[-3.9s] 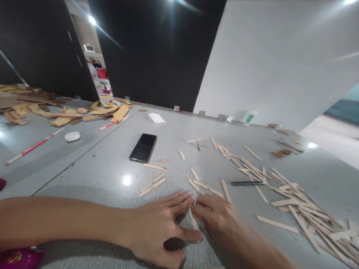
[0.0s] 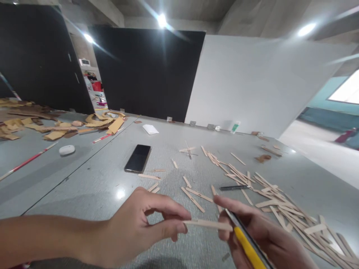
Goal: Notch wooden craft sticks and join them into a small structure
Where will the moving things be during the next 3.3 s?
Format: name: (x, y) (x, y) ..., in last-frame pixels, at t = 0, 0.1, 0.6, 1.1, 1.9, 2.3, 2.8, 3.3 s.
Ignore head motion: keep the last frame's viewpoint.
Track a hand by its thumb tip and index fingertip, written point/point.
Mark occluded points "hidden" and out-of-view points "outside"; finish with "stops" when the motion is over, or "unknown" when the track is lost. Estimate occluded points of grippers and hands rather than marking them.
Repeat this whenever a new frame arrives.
wooden craft stick: (206, 224) (200, 209) (199, 213) (203, 233) (182, 239) (183, 231) (187, 228) (186, 227)
yellow and black utility knife: (247, 241) (259, 237) (255, 238) (281, 244) (245, 230) (230, 237) (222, 240) (222, 241)
left hand: (186, 223)/(190, 225) (186, 213)/(188, 221) (178, 215)/(181, 217) (180, 230)/(191, 234) (176, 224)/(174, 225) (180, 268)/(190, 239) (179, 266)/(193, 236) (177, 266)/(193, 236)
right hand: (238, 222)/(209, 202) (236, 217)/(217, 198) (213, 209)/(210, 222) (210, 208)/(198, 216) (205, 208)/(201, 210) (199, 218)/(197, 214) (192, 219)/(189, 224) (193, 218)/(190, 222)

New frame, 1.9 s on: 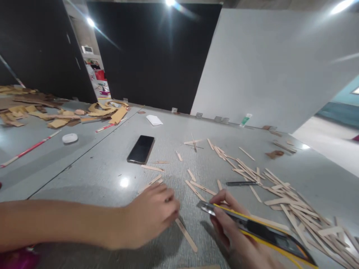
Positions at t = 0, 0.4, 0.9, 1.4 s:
wooden craft stick: (185, 233) (187, 224) (191, 222) (190, 221)
yellow and black utility knife: (258, 231) (240, 237) (229, 239) (230, 239)
left hand: (179, 217)/(178, 218) (183, 262)/(194, 233) (182, 260)/(197, 231) (180, 259)/(197, 231)
right hand: (213, 205)/(207, 205) (205, 215)/(202, 209) (197, 214)/(194, 219) (198, 214)/(194, 217)

